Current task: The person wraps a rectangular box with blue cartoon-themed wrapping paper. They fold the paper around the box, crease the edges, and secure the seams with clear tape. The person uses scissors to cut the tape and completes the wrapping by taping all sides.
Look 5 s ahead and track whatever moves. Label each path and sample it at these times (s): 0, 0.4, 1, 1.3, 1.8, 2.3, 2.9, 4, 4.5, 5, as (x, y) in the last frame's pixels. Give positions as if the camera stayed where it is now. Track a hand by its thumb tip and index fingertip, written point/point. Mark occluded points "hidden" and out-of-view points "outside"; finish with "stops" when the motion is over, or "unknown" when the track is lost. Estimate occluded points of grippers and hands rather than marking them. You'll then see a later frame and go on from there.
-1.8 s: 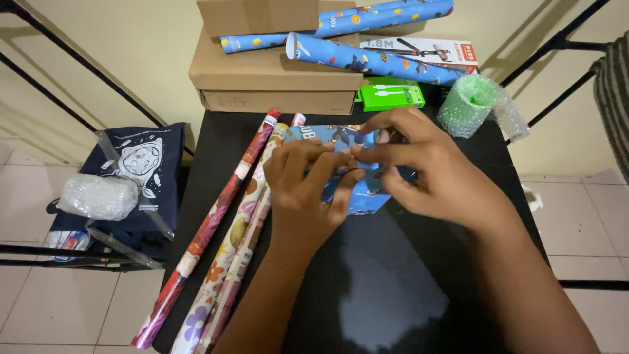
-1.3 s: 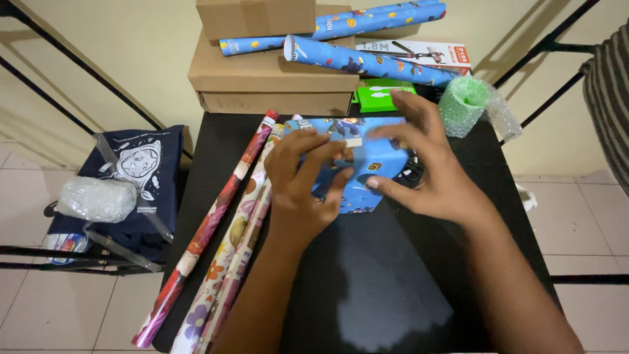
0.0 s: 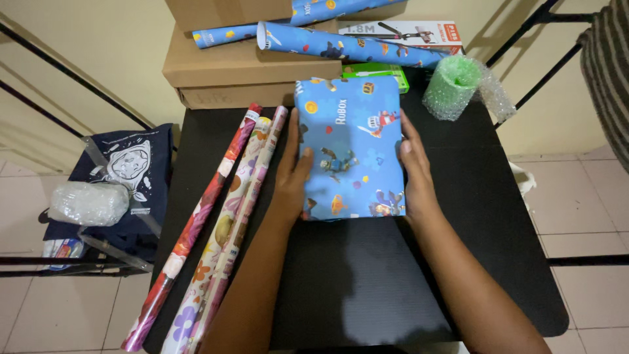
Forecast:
box wrapped in blue cartoon paper: (351, 149) (352, 149) (348, 143) (344, 138) (345, 135) (343, 137) (351, 144) (357, 139) (369, 136) (367, 139)
left hand: (311, 152)/(295, 112) (296, 142)/(297, 113) (296, 146)/(287, 116) (304, 159)/(287, 116) (314, 156)/(308, 124) (321, 155)/(310, 118) (333, 166)/(318, 125) (322, 153)/(306, 127) (319, 156)/(314, 128) (309, 151)/(311, 126)
right hand: (405, 140)/(399, 111) (403, 143)/(390, 112) (395, 142)/(389, 128) (390, 148)/(389, 125) (380, 149)/(374, 133) (375, 154)/(368, 136) (379, 160)/(364, 149) (401, 165)/(386, 131) (423, 153)/(402, 119) (421, 146)/(401, 118)

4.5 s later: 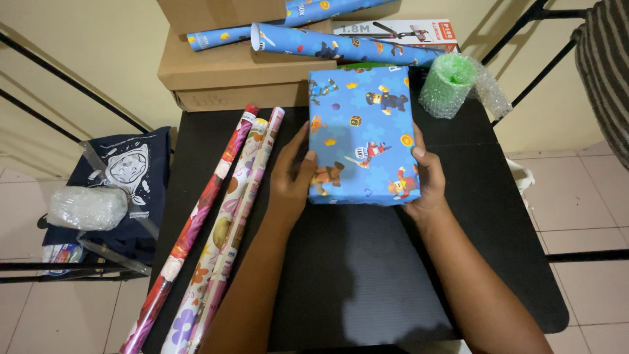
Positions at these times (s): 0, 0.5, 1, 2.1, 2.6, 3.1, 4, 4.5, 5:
box wrapped in blue cartoon paper: (362, 136) (360, 138) (358, 139) (361, 133) (360, 140) (333, 149) (338, 164) (342, 163) (348, 161)
left hand: (313, 157)/(307, 129) (303, 151)/(304, 127) (304, 150)/(303, 127) (297, 173)/(285, 125) (309, 161)/(294, 123) (291, 159)/(277, 128) (302, 181)/(287, 130) stops
right hand: (416, 151)/(395, 118) (413, 144)/(393, 116) (403, 143)/(392, 118) (386, 167)/(414, 121) (388, 165)/(396, 141) (361, 184)/(386, 136) (359, 190)/(353, 143) (356, 191)/(362, 140) (361, 197)/(404, 117)

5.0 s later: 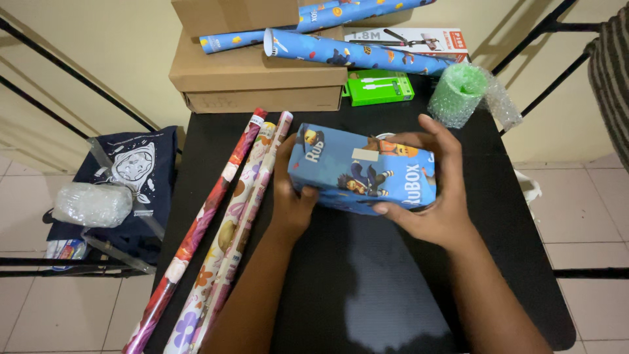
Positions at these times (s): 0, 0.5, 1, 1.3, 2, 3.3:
box wrapped in blue cartoon paper: (362, 169) (365, 166) (363, 168) (359, 170) (357, 176) (375, 163)
left hand: (314, 190)/(300, 137) (318, 187)/(295, 128) (366, 204)/(356, 169) (354, 191)/(365, 169) (357, 197)/(353, 170) (341, 176)/(337, 168)
right hand: (375, 207)/(421, 127) (377, 205)/(402, 149) (374, 194)/(400, 152) (368, 199)/(397, 155) (370, 201)/(396, 162) (376, 197)/(401, 159)

